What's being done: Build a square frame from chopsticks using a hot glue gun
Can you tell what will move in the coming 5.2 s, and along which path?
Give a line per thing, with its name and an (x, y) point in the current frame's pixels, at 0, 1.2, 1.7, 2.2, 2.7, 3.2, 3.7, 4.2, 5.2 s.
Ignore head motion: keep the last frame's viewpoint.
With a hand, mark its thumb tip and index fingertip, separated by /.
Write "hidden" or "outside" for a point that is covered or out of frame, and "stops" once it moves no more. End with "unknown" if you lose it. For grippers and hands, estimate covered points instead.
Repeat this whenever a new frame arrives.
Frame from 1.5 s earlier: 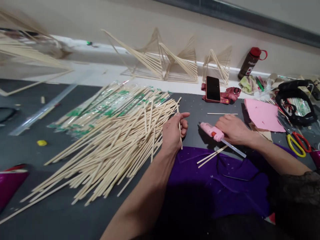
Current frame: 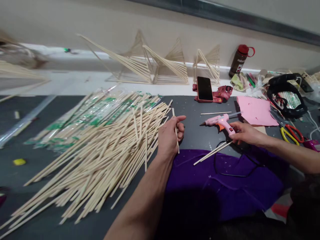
pink hot glue gun: (221, 123) (257, 113) stops
short wooden chopstick: (176, 131) (178, 131) (182, 126) (179, 132) (178, 133) (180, 133) stops
short wooden chopstick: (216, 113) (216, 113) (216, 113) (205, 112) (204, 115) stops
left hand: (177, 116)/(185, 117) (180, 117)/(185, 117) (187, 118)/(191, 118) (184, 116)/(187, 118) (183, 116)/(183, 123) (185, 117)/(187, 123) stops
right hand: (230, 137)/(225, 129) (262, 118)/(265, 117) (215, 112)/(213, 113) (200, 111)/(200, 114) (195, 116)/(195, 120) stops

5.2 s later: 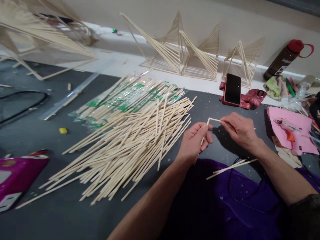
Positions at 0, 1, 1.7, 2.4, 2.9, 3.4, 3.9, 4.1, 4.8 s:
pink hot glue gun: (291, 130) (291, 130) (290, 130) (307, 107) (239, 113) (235, 114) (236, 114) (235, 115) (234, 116)
short wooden chopstick: (202, 141) (203, 140) (203, 141) (201, 142) (193, 141) stops
short wooden chopstick: (231, 123) (228, 126) (230, 133) stops
left hand: (211, 124)/(210, 129) (213, 125)/(210, 127) (212, 124)/(211, 126) (210, 125)/(207, 125) (198, 122)/(200, 125) stops
right hand: (221, 122)/(220, 124) (220, 125)/(219, 125) (291, 137)/(295, 143) (298, 112)/(280, 114) (235, 123)/(228, 125) (232, 120)/(231, 133) (232, 120)/(236, 135) (230, 121)/(237, 136) (229, 122)/(236, 137)

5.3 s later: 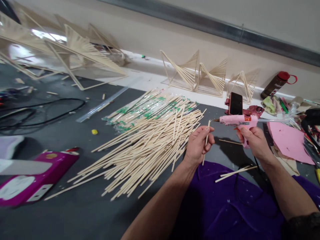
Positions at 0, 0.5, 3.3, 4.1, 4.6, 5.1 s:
pink hot glue gun: (242, 122) (240, 123) (288, 134) (286, 139) stops
short wooden chopstick: (206, 143) (206, 143) (212, 144) stops
left hand: (213, 126)/(212, 131) (212, 127)/(212, 131) (218, 131)/(217, 133) stops
right hand: (238, 126)/(241, 141) (238, 127)/(240, 141) (291, 141)/(295, 141) (290, 155)/(286, 150) (292, 153)/(293, 156) (234, 138)/(232, 140)

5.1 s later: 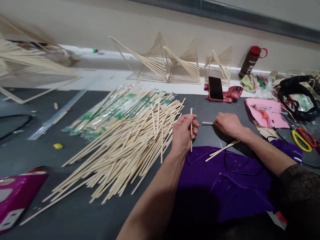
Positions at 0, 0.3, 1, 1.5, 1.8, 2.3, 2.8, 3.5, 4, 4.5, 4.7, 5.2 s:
short wooden chopstick: (219, 123) (217, 113) stops
left hand: (196, 115)/(195, 118) (195, 115)/(195, 119) (201, 117)/(201, 122) (202, 118)/(202, 122) (203, 119)/(202, 122) (203, 119)/(202, 121) (203, 119)/(201, 115) (204, 120)/(199, 118) stops
right hand: (217, 121)/(217, 123) (213, 112)/(212, 114) (214, 114)/(210, 117) (214, 115)/(210, 117) stops

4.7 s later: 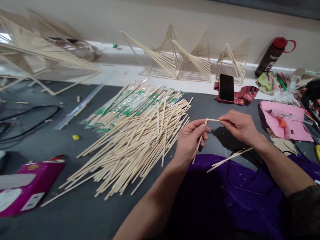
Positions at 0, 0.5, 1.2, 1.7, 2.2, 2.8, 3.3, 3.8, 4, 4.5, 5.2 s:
short wooden chopstick: (200, 141) (199, 141) (200, 141) (199, 142) (199, 144) (200, 145) (203, 140) (209, 129) (212, 132) (212, 132) (209, 132)
short wooden chopstick: (229, 121) (228, 121) (229, 122) (229, 122) (229, 123) (228, 123) (230, 119) (235, 116) stops
left hand: (209, 126)/(206, 123) (209, 126)/(204, 123) (211, 127)/(204, 123) (210, 126)/(205, 117) (210, 126)/(208, 120) (211, 128)/(208, 122) (215, 126)/(208, 116) (210, 133)/(207, 126) (213, 132)/(210, 127) (216, 116)/(215, 113) (216, 115)/(217, 114)
right hand: (221, 121)/(218, 124) (221, 121)/(218, 124) (221, 122)/(218, 125) (221, 122)/(218, 124) (220, 123)/(218, 125) (220, 123)/(218, 125) (224, 119)/(221, 120) (228, 114)/(227, 116) (227, 114)/(226, 116) stops

